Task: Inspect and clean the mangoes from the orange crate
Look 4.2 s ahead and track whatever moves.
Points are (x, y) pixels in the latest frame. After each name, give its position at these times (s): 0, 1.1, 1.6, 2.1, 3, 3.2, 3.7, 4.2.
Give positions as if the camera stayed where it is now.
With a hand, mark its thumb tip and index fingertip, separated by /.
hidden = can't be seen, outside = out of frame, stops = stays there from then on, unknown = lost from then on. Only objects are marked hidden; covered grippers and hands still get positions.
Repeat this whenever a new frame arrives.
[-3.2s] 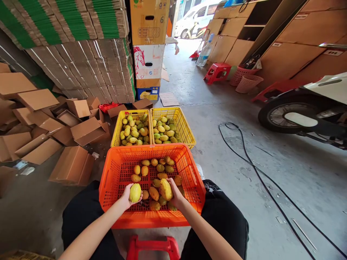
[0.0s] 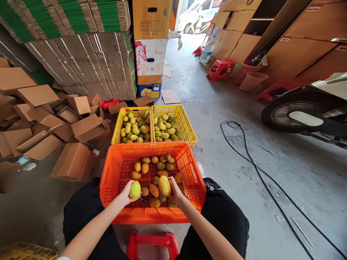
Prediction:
left hand: (135, 180)/(139, 185) (138, 180)/(142, 188) (137, 179)/(137, 183) (137, 180)/(141, 186) (138, 181)/(141, 187) (143, 183)/(142, 188) (135, 179)/(140, 184) (139, 180)/(139, 185)

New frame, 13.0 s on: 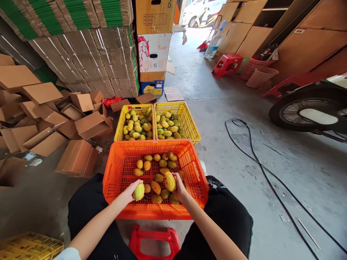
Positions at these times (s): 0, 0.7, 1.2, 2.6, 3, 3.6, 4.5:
pale yellow-green mango: (139, 191) (139, 191) (139, 190) (144, 193) (140, 192) (142, 192) (142, 185)
left hand: (142, 180)/(142, 185) (144, 179)/(142, 185) (141, 179)/(143, 185) (152, 183)/(148, 186) (147, 182)/(143, 185) (148, 181)/(145, 185) (145, 175)/(144, 178)

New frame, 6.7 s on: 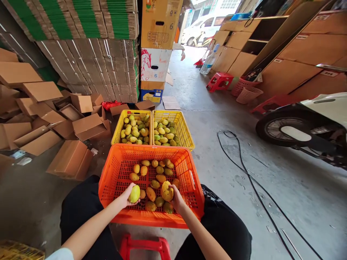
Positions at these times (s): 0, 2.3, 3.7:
pale yellow-green mango: (134, 194) (136, 194) (132, 186)
left hand: (136, 184)/(139, 191) (142, 184)/(138, 186) (133, 177)/(133, 181)

